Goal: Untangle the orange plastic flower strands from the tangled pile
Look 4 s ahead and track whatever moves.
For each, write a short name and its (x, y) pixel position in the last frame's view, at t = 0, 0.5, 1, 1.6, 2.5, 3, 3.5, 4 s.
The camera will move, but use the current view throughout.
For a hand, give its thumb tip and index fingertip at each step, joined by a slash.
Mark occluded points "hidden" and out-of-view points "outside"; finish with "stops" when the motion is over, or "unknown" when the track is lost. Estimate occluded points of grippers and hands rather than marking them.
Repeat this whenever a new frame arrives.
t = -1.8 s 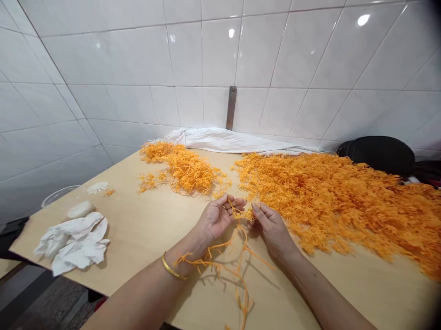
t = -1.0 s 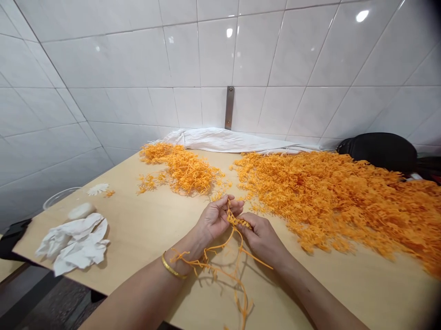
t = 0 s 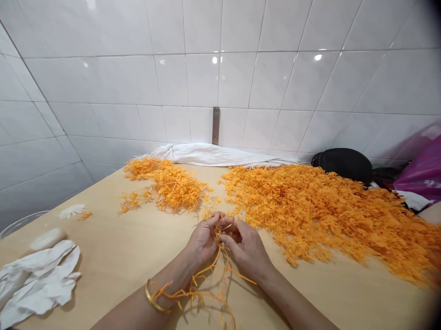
orange plastic branching stem: (215, 275) (212, 281) (230, 288) (211, 291) (217, 294) (215, 295) (221, 300) (223, 304)
left hand: (222, 214)/(222, 215) (222, 216)/(223, 218) (235, 225)/(232, 233) (233, 219)/(236, 229) (231, 219)/(225, 228) (235, 223)/(226, 231) (248, 232)/(240, 240) (249, 238)/(242, 246)
right hand: (223, 235)/(226, 236) (226, 238)/(227, 251) (231, 244)/(243, 257) (256, 214)/(260, 208) (232, 246)/(232, 255) (253, 215)/(250, 218) (246, 220)/(252, 226) (281, 219)/(274, 206)

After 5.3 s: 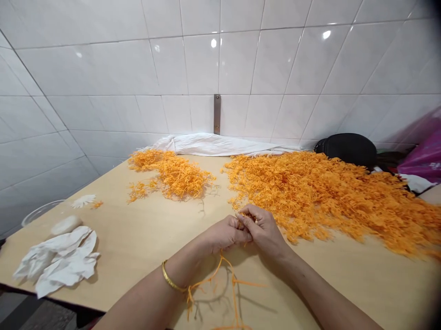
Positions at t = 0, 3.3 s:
left hand: (256, 241)/(249, 244) (174, 178)/(177, 181)
right hand: (240, 214)/(240, 223) (231, 214)/(231, 220)

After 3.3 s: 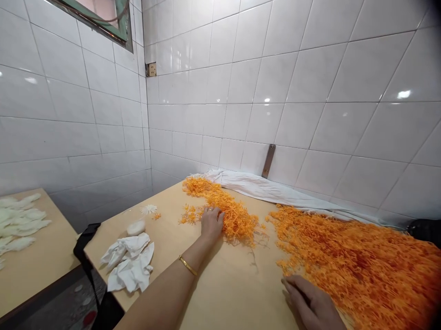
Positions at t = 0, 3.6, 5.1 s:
right hand: (286, 285)/(284, 294) (291, 106)/(293, 118) unknown

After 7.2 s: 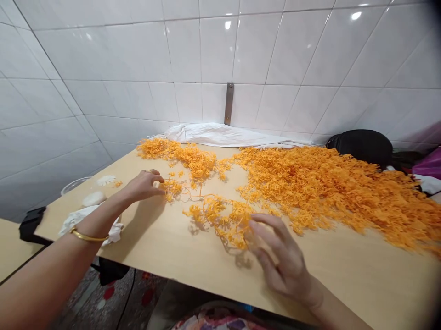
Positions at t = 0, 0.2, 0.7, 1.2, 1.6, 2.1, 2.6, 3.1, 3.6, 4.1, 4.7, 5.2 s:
orange plastic flower strand: (224, 220) (223, 219) (230, 217) (230, 219) (237, 218) (258, 224) (253, 227) (259, 233) (263, 215) (260, 218) stops
left hand: (164, 189)/(164, 184) (163, 176)/(166, 173) (208, 200)/(212, 201) (202, 190)/(198, 197) (199, 191)/(195, 195) (257, 218)/(243, 202) (240, 212)/(234, 222) (235, 203)/(228, 216) (251, 204)/(242, 214) (249, 206)/(236, 215) (246, 212)/(236, 222) (247, 214)/(236, 223)
right hand: (258, 247)/(248, 227) (274, 220)/(265, 210) (243, 254)/(236, 241) (262, 265)/(251, 245) (308, 249)/(301, 231) (310, 225)/(302, 218) (277, 241)/(273, 244) (284, 247)/(278, 249) (263, 188)/(255, 191) (266, 179)/(263, 190) (280, 180)/(278, 175) (256, 191)/(259, 199)

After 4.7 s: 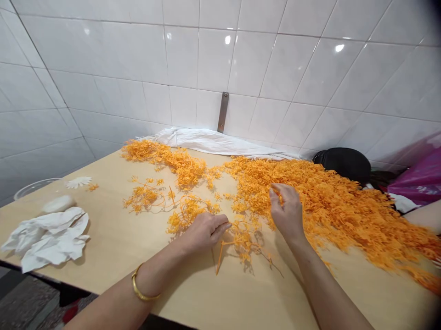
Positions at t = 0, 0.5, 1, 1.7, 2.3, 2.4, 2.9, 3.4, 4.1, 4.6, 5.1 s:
orange plastic flower strand: (244, 240) (243, 238) (241, 242) (242, 245) (242, 241) (242, 242) (239, 239) (245, 231) (238, 229) (230, 208) (226, 220)
left hand: (231, 227)/(220, 238) (232, 229)/(220, 239) (227, 228)/(218, 238) (228, 226)/(218, 236) (224, 222)/(216, 232) (224, 224)/(217, 233) (223, 221)/(215, 232) (227, 223)/(218, 233) (221, 216)/(214, 227) (210, 205)/(209, 214) (217, 208)/(215, 216)
right hand: (268, 195)/(266, 188) (243, 204)/(245, 213) (271, 198)/(267, 192) (246, 217)/(249, 223) (258, 203)/(253, 203) (250, 209)/(248, 208) (261, 200)/(259, 203) (254, 199)/(262, 213) (249, 208)/(248, 206) (256, 202)/(256, 214) (234, 219)/(234, 201)

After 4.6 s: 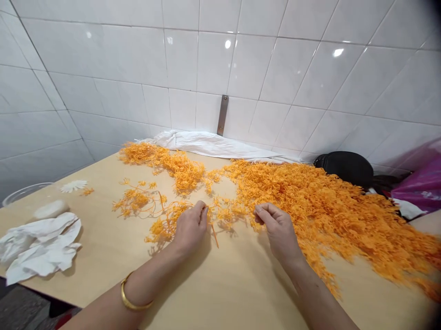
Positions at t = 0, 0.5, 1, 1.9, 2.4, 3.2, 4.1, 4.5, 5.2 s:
orange plastic flower strand: (229, 214) (225, 227) (222, 212) (212, 220) (213, 229) (222, 253) (228, 234) (224, 237) (226, 229)
left hand: (209, 211)/(207, 219) (216, 214)/(214, 222) (210, 210)/(213, 207) (214, 209)/(213, 211) (215, 211)/(203, 224) (232, 223)/(223, 232) (233, 232)/(227, 235) (227, 231)/(219, 236) (231, 220)/(224, 225)
right hand: (256, 208)/(257, 220) (234, 226)/(234, 206) (241, 224)/(235, 229) (241, 227)/(238, 209) (225, 206)/(218, 206) (274, 191)/(272, 200) (230, 214)/(232, 222) unknown

